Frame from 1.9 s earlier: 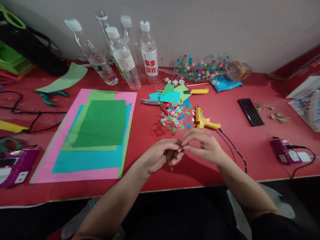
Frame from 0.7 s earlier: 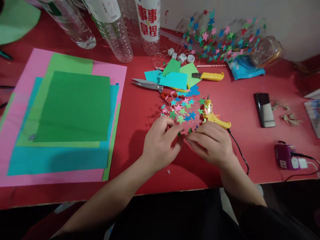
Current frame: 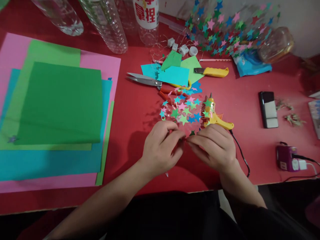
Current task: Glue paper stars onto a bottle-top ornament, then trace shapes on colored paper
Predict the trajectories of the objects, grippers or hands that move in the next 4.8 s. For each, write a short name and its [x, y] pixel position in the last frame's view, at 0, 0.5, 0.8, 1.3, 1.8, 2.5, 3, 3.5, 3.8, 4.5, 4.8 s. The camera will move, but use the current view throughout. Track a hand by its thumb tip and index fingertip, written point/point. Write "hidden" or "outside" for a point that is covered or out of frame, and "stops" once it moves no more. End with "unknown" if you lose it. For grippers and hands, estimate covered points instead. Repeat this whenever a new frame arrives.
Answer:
star-covered bottle-top ornament: [184, 116] [184, 116] [185, 114] [185, 113] [185, 113] [185, 114] [188, 113] [195, 114] [197, 115] [197, 115] [204, 118]
left hand: [179, 138]/[185, 136] [182, 139]/[187, 136] [182, 140]/[187, 137] [180, 139]/[185, 138] [181, 141]/[186, 139] [179, 140]/[186, 139] [180, 140]/[186, 140] [181, 141]/[185, 138] [181, 140]/[187, 138] [181, 135]/[183, 136] [182, 131]/[182, 132]
right hand: [191, 142]/[187, 141] [191, 142]/[188, 140] [190, 141]/[187, 140] [190, 141]/[186, 140] [189, 140]/[186, 139] [187, 141]/[185, 139] [189, 142]/[185, 139] [191, 140]/[187, 143] [193, 139]/[188, 141] [190, 138]/[187, 139] [205, 139]/[194, 131]

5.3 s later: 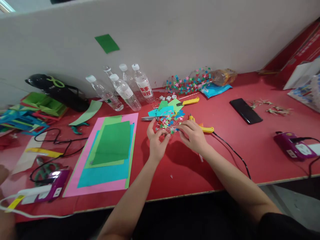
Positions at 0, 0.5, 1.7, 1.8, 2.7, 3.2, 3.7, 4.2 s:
left hand: [170, 134]/[168, 135] [171, 132]/[170, 133] [170, 133]/[172, 132] [170, 134]/[173, 133] [168, 134]/[170, 131] [173, 136]/[172, 129] [173, 137]/[173, 131] [152, 130]/[154, 137]
right hand: [181, 131]/[175, 128] [179, 134]/[172, 130] [174, 133]/[173, 131] [174, 133]/[173, 133] [176, 131]/[173, 131] [178, 134]/[173, 128] [179, 132]/[173, 127] [191, 118]/[190, 123]

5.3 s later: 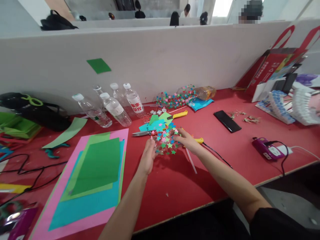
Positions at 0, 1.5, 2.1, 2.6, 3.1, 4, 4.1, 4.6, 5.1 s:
star-covered bottle-top ornament: [166, 142] hidden [154, 102] stops
left hand: [154, 139]/[157, 136] [166, 154]/[161, 142] [166, 153]/[161, 142] [166, 153]/[161, 142] [166, 152]/[162, 142] [166, 152]/[163, 142] [166, 152]/[163, 142] [166, 151]/[163, 143] [163, 148]/[163, 155]

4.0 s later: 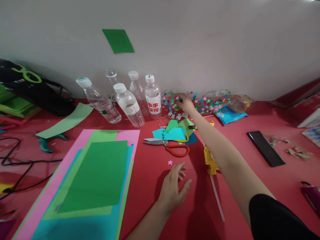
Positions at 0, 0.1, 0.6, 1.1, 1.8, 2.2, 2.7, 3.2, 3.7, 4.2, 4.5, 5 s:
yellow hot glue gun: [210, 162] [210, 162] [210, 162] [210, 162] [213, 158] [234, 145] stops
scissors with red and yellow handles: [166, 143] [166, 143] [166, 143] [166, 143] [166, 143] [166, 143] [166, 143] [166, 143] [166, 143] [166, 143] [161, 148] [158, 149]
turquoise paper rectangle with cut edge: [175, 134] [175, 134] [175, 134] [175, 134] [175, 134] [175, 134] [175, 134] [175, 134] [175, 134] [175, 134] [176, 141] [193, 144]
light green paper rectangle: [187, 126] [187, 126] [187, 126] [187, 126] [187, 126] [187, 126] [187, 126] [187, 126] [187, 126] [187, 126] [195, 142] [188, 150]
small pink paper star: [170, 163] [170, 163] [170, 163] [170, 163] [170, 163] [173, 162] hidden hidden hidden [208, 190] stops
left hand: [188, 180]/[185, 165] [187, 180]/[185, 165] [188, 179]/[185, 166] [184, 174]/[183, 182] [165, 163]/[166, 158] [170, 168]/[173, 165] [172, 171]/[175, 166] [190, 180]/[196, 172] [195, 175]/[196, 165] [180, 159]/[180, 157] [171, 174]/[168, 169] [161, 175]/[162, 172]
right hand: [178, 101]/[175, 96] [179, 102]/[175, 94] [191, 112]/[187, 112] [185, 146]/[184, 144] [225, 165]/[218, 159] [219, 185]/[209, 180] outside [227, 188]/[224, 182] [191, 165]/[184, 162] [193, 148]/[188, 146] [177, 149]/[177, 140] [193, 145]/[188, 135]

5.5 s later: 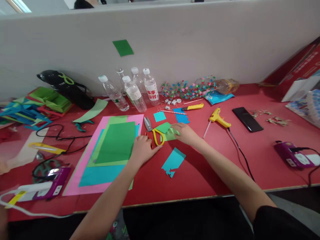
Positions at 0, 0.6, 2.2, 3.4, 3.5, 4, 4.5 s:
turquoise paper rectangle with cut edge: [174, 161] [174, 161] [174, 161] [172, 134] [172, 134] [174, 134] hidden
light green paper rectangle: [173, 134] [170, 133] [170, 152] [173, 145] [174, 146] [175, 147] [166, 137]
small dark green paper piece: [163, 127] [167, 124] [175, 167] [167, 131] [167, 132] [168, 132] [151, 125]
dark blue paper piece: [181, 116] [181, 116] [181, 116] [176, 114] [176, 114] [177, 114] [161, 121]
left hand: [160, 145]/[152, 147] [157, 146]/[159, 145] [164, 144]/[161, 139] [168, 141]/[167, 136] [168, 141]/[167, 136] [168, 141]/[167, 136] [155, 134]/[153, 129]
right hand: [176, 134]/[169, 129] [173, 128]/[169, 127] [175, 159]/[171, 152] [179, 124]/[180, 122] [179, 124]/[180, 122] [182, 120]/[182, 121] [175, 115]/[173, 121]

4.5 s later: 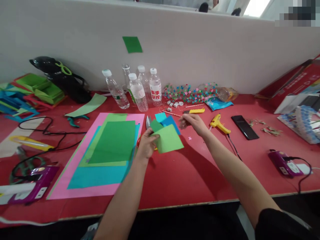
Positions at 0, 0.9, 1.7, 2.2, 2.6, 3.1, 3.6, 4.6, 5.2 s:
light green paper rectangle: [169, 139] [153, 133] [124, 130] [151, 133] [162, 138] [166, 137] [173, 146] [182, 160] [183, 160]
small dark green paper piece: [156, 126] [142, 123] [141, 122] [140, 121] [152, 125] [157, 125] [167, 133] [182, 144] [182, 145]
dark blue paper piece: [170, 123] [146, 115] [147, 115] [147, 115] [161, 117] [166, 116] [177, 128] [193, 147] [193, 142]
pink patterned pencil: [173, 114] [173, 114] [173, 114] [173, 114] [173, 114] [173, 114] [173, 114] [170, 118] [214, 154]
small pink paper star: [190, 138] [190, 138] [190, 138] [190, 138] [190, 138] [210, 126] [208, 125] stops
left hand: [159, 135]/[157, 130] [149, 130]/[149, 126] [125, 130]/[122, 131] [146, 131]/[143, 131] [156, 135]/[153, 134] [161, 134]/[158, 133] unknown
right hand: [180, 118]/[176, 124] [172, 120]/[171, 121] [159, 139]/[159, 129] [159, 175]/[154, 164] [159, 204]/[154, 198] [186, 143]/[186, 133] [188, 155]/[179, 151] [185, 121]/[182, 120] [196, 141]/[195, 138]

